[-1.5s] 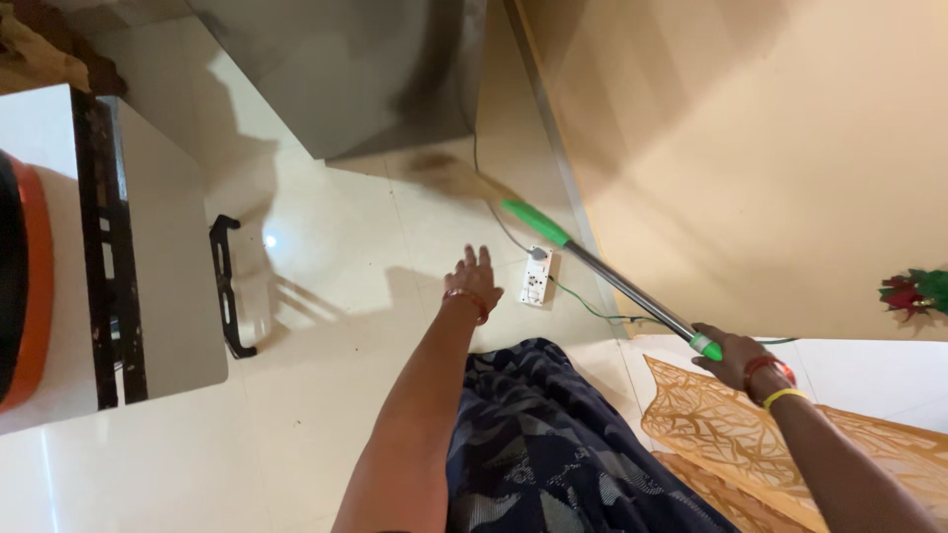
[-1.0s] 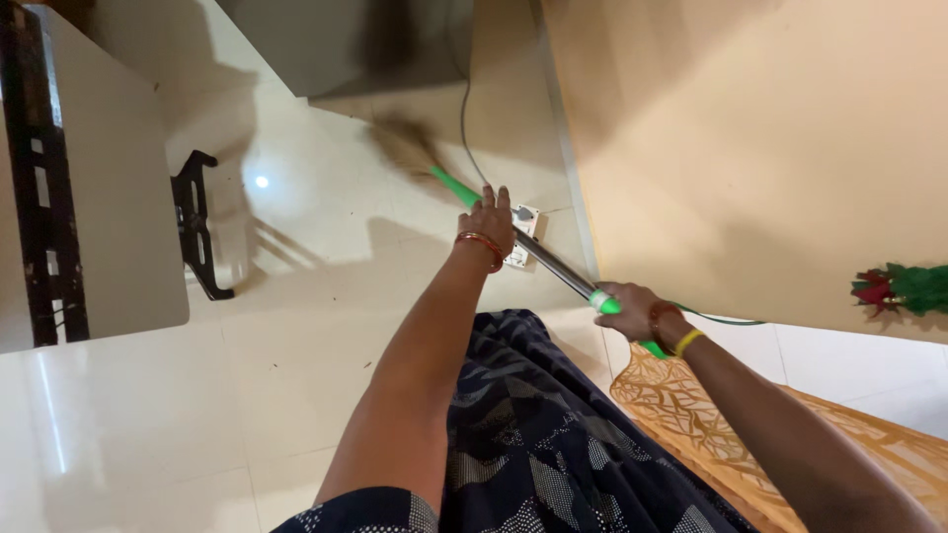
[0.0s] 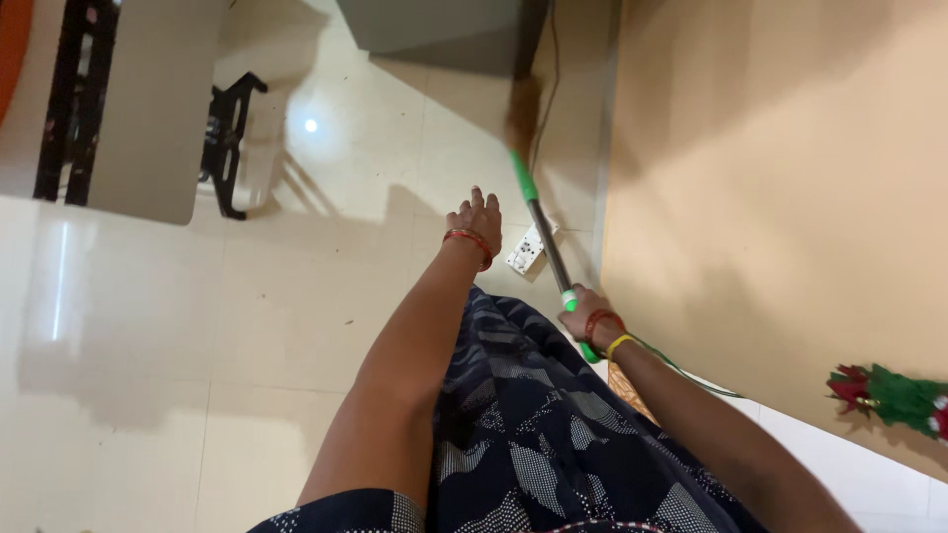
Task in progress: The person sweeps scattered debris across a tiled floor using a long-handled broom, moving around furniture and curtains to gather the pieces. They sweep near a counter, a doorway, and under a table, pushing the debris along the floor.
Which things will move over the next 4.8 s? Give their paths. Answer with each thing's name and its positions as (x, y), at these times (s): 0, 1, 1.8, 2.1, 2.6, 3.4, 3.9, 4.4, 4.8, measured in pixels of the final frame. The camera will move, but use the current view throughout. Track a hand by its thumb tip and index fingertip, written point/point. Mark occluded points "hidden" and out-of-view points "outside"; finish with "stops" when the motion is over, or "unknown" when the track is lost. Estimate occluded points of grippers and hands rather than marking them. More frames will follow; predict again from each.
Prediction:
grass broom with green and steel handle: (529, 190) (413, 121) (321, 197) (297, 222) (293, 263) (471, 219) (337, 287) (440, 227) (368, 262)
left hand: (489, 231)/(487, 196) (383, 268)/(362, 227) (322, 314)/(307, 274) (317, 314)/(308, 273) (338, 309)/(328, 270) (345, 332)/(329, 294) (362, 374)/(326, 333) (354, 371)/(320, 331) (302, 415)/(264, 377)
right hand: (564, 312)/(571, 295) (498, 223)/(500, 199) (428, 274)/(420, 250) (428, 279)/(415, 262) (430, 323)/(418, 300) (534, 306)/(545, 289) (448, 337)/(445, 315) (521, 296)/(531, 283) (456, 331)/(460, 313)

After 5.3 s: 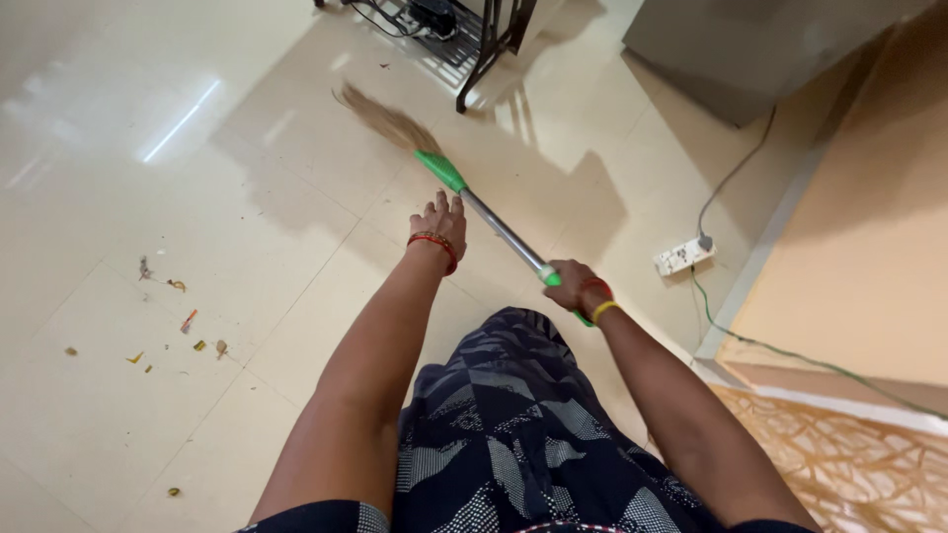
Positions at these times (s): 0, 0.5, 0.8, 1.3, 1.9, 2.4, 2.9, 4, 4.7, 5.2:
grass broom with green and steel handle: (453, 181) (631, 211) (615, 248) (447, 218) (543, 259) (536, 263) (628, 267) (373, 243) (494, 374) (344, 281)
left hand: (458, 244)/(453, 198) (483, 263)/(485, 210) (491, 278)/(489, 224) (481, 296)/(468, 241) (488, 316)/(474, 262) (483, 311)/(469, 258) (485, 296)/(483, 241) (345, 340)/(347, 287) (392, 367)/(400, 314) (352, 356)/(361, 306)
right hand: (546, 290)/(545, 274) (667, 345)/(681, 331) (636, 344)/(655, 338) (523, 308)/(527, 298) (614, 367)/(620, 351) (597, 368)/(615, 369) (661, 396)/(689, 383) (455, 396)/(460, 380) (504, 522)/(524, 507) (413, 438)/(425, 418)

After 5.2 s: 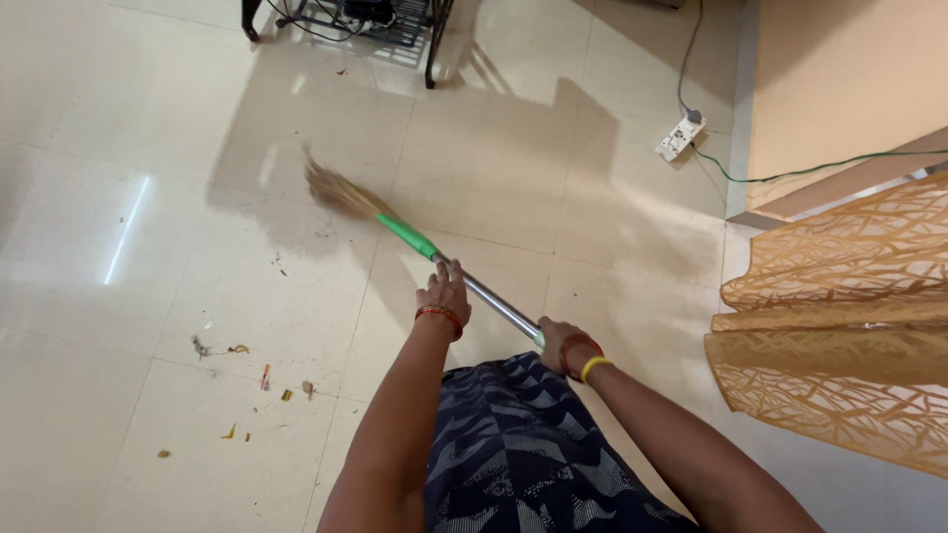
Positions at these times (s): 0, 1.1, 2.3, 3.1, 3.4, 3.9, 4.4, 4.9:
grass broom with green and steel handle: (424, 247) (520, 238) (475, 183) (331, 142) (381, 154) (420, 133) (455, 198) (516, 204)
left hand: (463, 307)/(451, 260) (472, 290)/(465, 246) (446, 217)/(425, 177) (367, 149)/(362, 166) (455, 172)/(441, 178) (477, 215)/(464, 198) (265, 102)/(278, 126) (81, 99)/(132, 114)
right hand: (548, 358)/(549, 339) (637, 366)/(636, 348) (574, 263)/(571, 255) (509, 224)/(512, 188) (339, 138)/(364, 74) (391, 123)/(384, 80) (433, 206)/(403, 168) (517, 212)/(499, 184)

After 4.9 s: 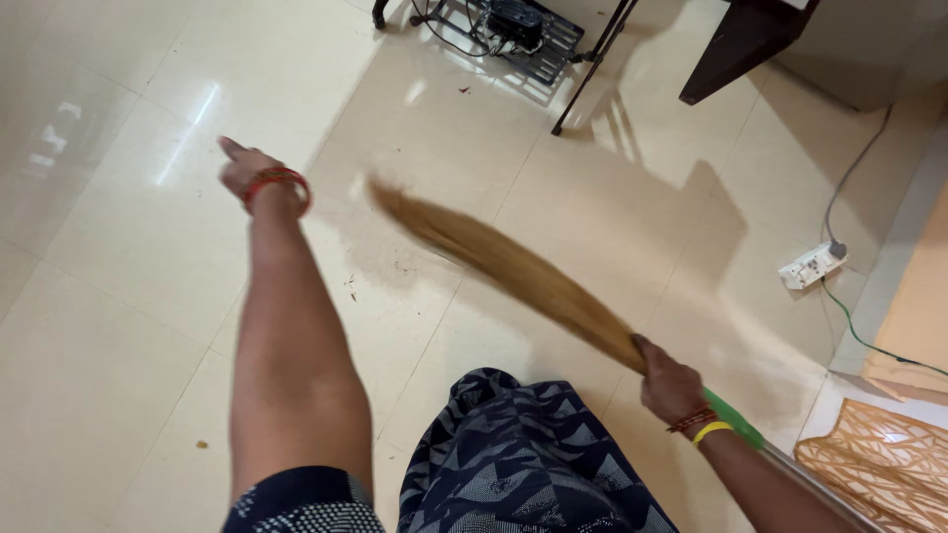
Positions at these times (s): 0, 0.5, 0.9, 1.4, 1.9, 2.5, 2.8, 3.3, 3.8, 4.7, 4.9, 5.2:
grass broom with green and steel handle: (652, 366) (616, 318) (597, 317) (567, 313) (482, 256) (487, 314) (494, 316) (641, 317) (766, 257) (771, 222) (783, 180) (771, 194)
left hand: (217, 139)/(264, 158) (290, 175)/(186, 172) (269, 210)/(225, 208) (263, 225)/(233, 179) (504, 240)/(501, 268) (389, 234)/(392, 242) (384, 230)/(395, 247) (627, 307)/(615, 267) (694, 287)/(684, 242) (726, 263)/(728, 216) (707, 255)/(710, 212) (710, 247)/(713, 205)
right hand: (649, 375)/(637, 333) (625, 344)/(623, 300) (604, 340)/(603, 297) (575, 337)/(572, 294) (503, 308)/(502, 266) (602, 393)/(612, 393) (652, 440)/(677, 439) (700, 462)/(724, 480) (712, 335)/(708, 343) (704, 307)/(707, 317) (727, 294)/(730, 299) (716, 299)/(711, 306)

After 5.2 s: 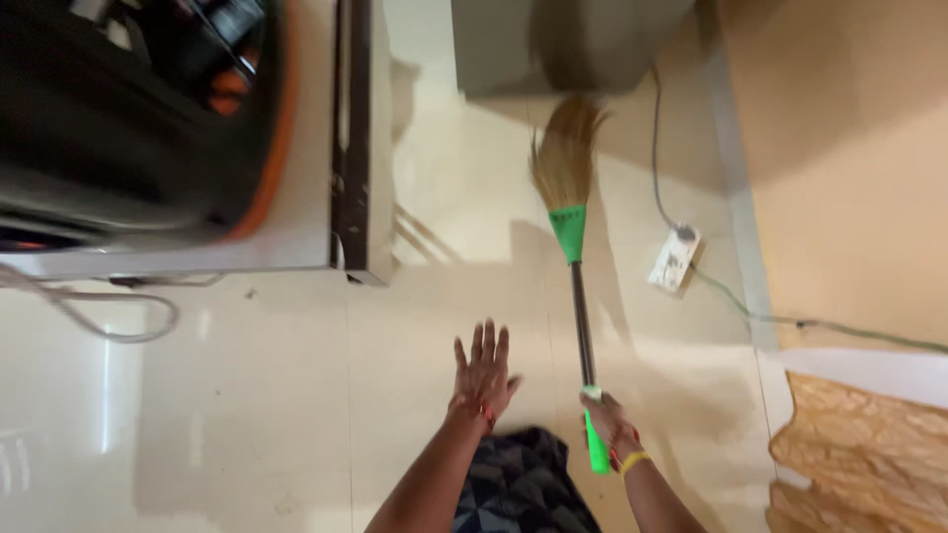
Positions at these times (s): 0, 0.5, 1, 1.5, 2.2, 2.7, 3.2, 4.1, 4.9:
grass broom with green and steel handle: (572, 249) (535, 201) (524, 166) (565, 164) (550, 143) (537, 161) (540, 206) (456, 173) (440, 137)
left hand: (520, 374)/(499, 326) (521, 338)/(501, 298) (502, 299)/(487, 259) (504, 280)/(492, 241) (494, 270)/(480, 234) (495, 276)/(480, 243) (491, 281)/(474, 248) (463, 290)/(440, 263) (463, 293)/(442, 265)
right hand: (578, 393)/(583, 395) (569, 339)/(575, 350) (522, 284)/(526, 292) (538, 274)/(538, 283) (534, 256)/(533, 262) (556, 276)/(561, 289) (557, 342)/(560, 349) (480, 281)/(487, 295) (503, 245)/(511, 244)

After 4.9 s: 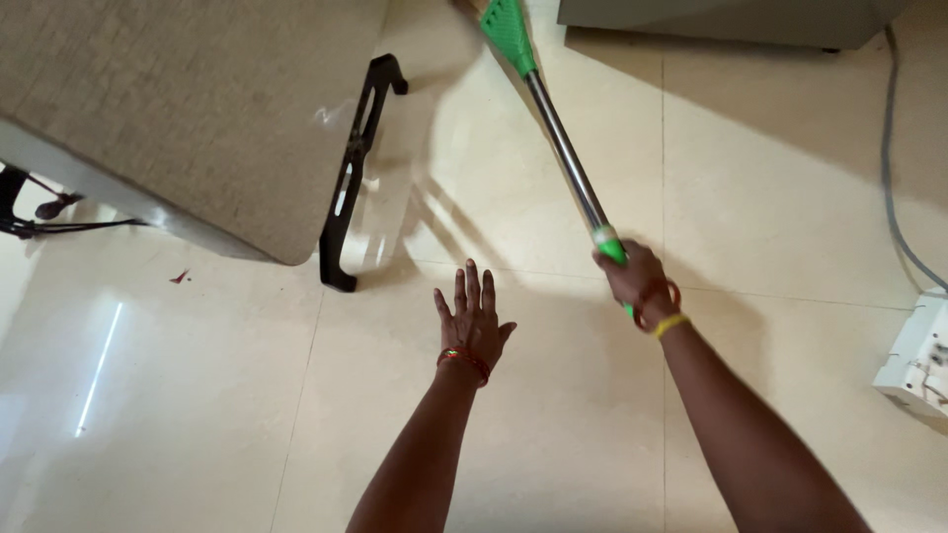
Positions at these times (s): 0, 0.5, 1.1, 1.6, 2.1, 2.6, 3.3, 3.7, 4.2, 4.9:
grass broom with green and steel handle: (520, 56) (544, 87) outside outside outside (529, 16) (527, 67) outside (535, 42) (588, 114)
left hand: (512, 324)/(484, 271) (540, 287)/(504, 222) (521, 218)/(499, 158) (496, 225)/(477, 165) (502, 226)/(485, 164) (517, 225)/(504, 163) (521, 230)/(527, 165) (538, 218)/(516, 151) (535, 232)/(515, 171) (580, 333)/(568, 275)
right hand: (593, 256)/(606, 257) (551, 293)/(568, 295) (530, 153)/(536, 155) (583, 99)/(597, 108) (640, 137)/(662, 139) (834, 110)/(832, 58) (881, 187)/(909, 145) (909, 240)/outside (603, 216)/(623, 212) (812, 297)/(810, 270)

